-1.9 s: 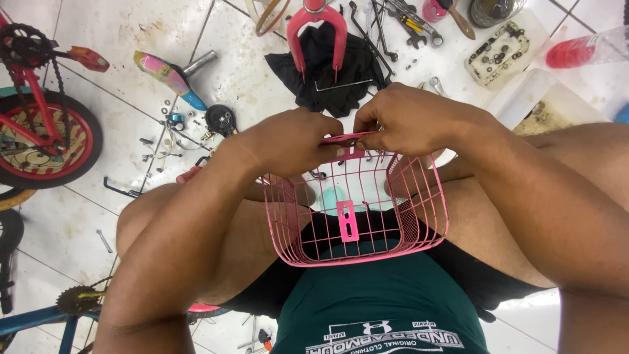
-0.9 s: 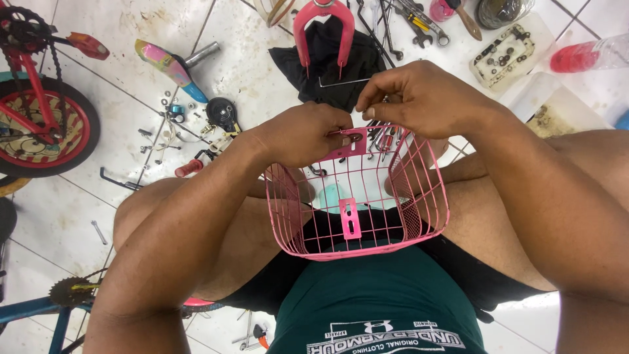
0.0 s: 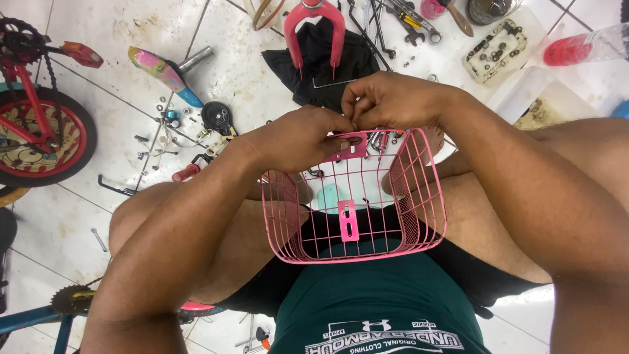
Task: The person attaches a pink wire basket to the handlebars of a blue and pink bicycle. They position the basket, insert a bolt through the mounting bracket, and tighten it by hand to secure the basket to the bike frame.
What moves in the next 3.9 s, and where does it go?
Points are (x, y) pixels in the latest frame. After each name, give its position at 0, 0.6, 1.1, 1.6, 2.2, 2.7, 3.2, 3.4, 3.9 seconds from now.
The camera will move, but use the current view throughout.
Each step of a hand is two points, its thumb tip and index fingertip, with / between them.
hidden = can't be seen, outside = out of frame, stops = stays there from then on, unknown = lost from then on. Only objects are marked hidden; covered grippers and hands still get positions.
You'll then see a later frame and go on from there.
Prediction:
pink wire basket: (353, 197) (350, 193) (347, 190) (342, 161) (344, 153) (345, 154) (343, 151) (345, 153) (345, 160)
left hand: (347, 143)/(355, 143) (347, 137)/(335, 147) (338, 134)/(333, 145) (334, 101)/(328, 111) (334, 90)/(325, 99) (335, 91)/(330, 103) (336, 90)/(330, 100) (340, 94)/(321, 100) (340, 102)/(323, 108)
right hand: (358, 128)/(348, 124) (375, 97)/(363, 95) (368, 87)/(361, 79) (374, 34)/(377, 27) (353, 91)/(349, 85) (353, 97)/(346, 91) (348, 90)/(353, 77) (348, 92)/(351, 73) (347, 103)/(349, 86)

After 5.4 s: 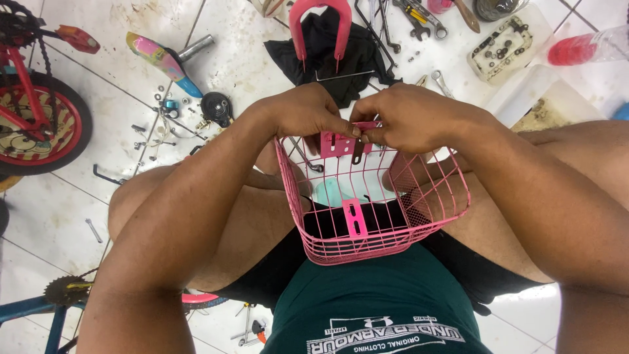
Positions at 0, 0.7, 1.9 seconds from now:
small dark metal mounting plate: (359, 151) (360, 147) (359, 128)
left hand: (355, 137)/(341, 136) (367, 167)/(323, 144) (346, 131)/(334, 136)

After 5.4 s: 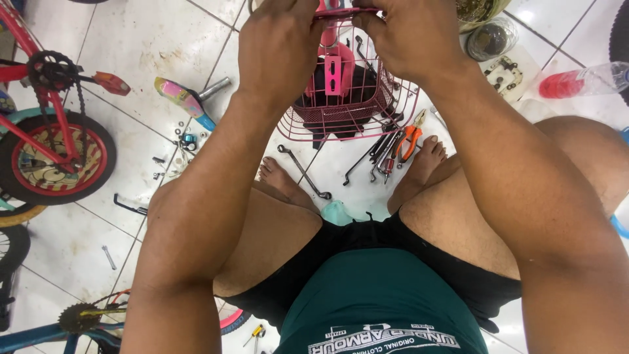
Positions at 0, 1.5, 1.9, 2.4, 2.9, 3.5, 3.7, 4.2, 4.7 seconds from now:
left hand: (323, 18)/(311, 16) (338, 14)/(357, 7) (339, 10)/(360, 6) (338, 12)/(352, 19) (338, 10)/(348, 22) (343, 9)/(345, 28) (348, 8)/(342, 30) (352, 6)/(344, 20) (351, 16)/(341, 3)
right hand: (355, 16)/(353, 5) (363, 12)/(372, 19) outside/(352, 6) (353, 3)/(361, 1) (362, 6)/(360, 10) (359, 13)/(354, 8) (357, 13)/(351, 13) (372, 2)/(369, 10) outside

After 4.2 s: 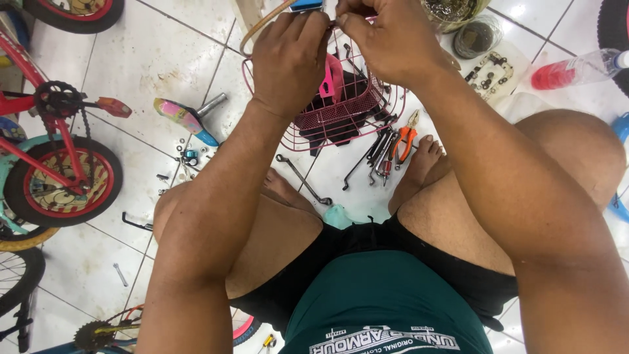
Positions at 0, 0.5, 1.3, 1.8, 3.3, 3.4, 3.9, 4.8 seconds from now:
left hand: (326, 22)/(320, 35) (328, 30)/(317, 19) (328, 30)/(323, 24) stops
right hand: (345, 16)/(343, 23) (356, 10)/(353, 7) (336, 20)/(336, 6) (332, 21)/(333, 12) (329, 24)/(329, 17) (329, 22)/(327, 19) stops

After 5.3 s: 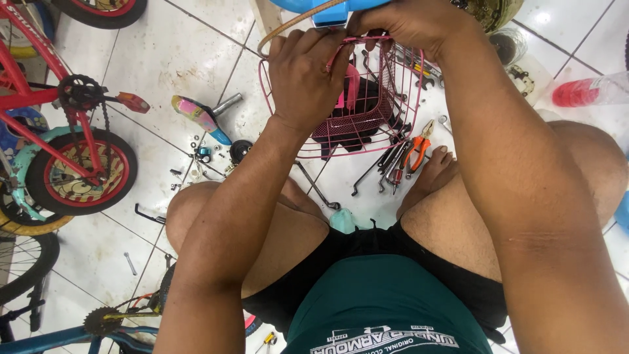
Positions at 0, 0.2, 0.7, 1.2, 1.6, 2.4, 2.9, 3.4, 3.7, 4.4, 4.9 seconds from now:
left hand: (350, 44)/(346, 34) (349, 42)/(340, 35) (351, 44)/(327, 52) (349, 47)/(320, 47) (349, 47)/(318, 47) (348, 45)/(326, 50) (348, 45)/(320, 47) (349, 46)/(320, 45) (350, 46)/(323, 52) (349, 46)/(324, 57) (348, 44)/(318, 56)
right hand: (351, 32)/(348, 28) (354, 34)/(353, 34) (355, 35)/(351, 41) (352, 37)/(350, 42) (348, 36)/(341, 42) (346, 32)/(344, 38) (354, 39)/(346, 44) (347, 35)/(342, 43) (354, 36)/(345, 41) (345, 33)/(337, 33) (349, 35)/(345, 39)

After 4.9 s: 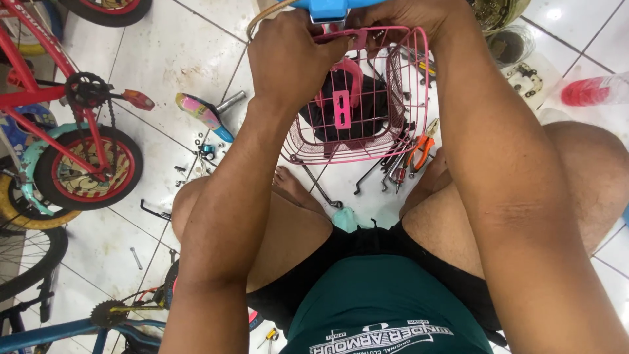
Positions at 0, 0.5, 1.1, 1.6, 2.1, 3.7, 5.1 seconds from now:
pink wire basket: (349, 96) (348, 96) (349, 97) (350, 97) (349, 97) (349, 86) (327, 95)
left hand: (350, 41)/(320, 53) (351, 39)/(322, 54) (350, 38)/(327, 49) (342, 41)/(323, 51) (349, 39)/(321, 51) (345, 52)/(306, 9) (361, 192)/(361, 191)
right hand: (352, 31)/(348, 35) (352, 30)/(346, 35) (353, 31)/(346, 33) (349, 31)/(341, 31) (352, 33)/(350, 35) (412, 15)/(407, 23) (443, 90)/(446, 93)

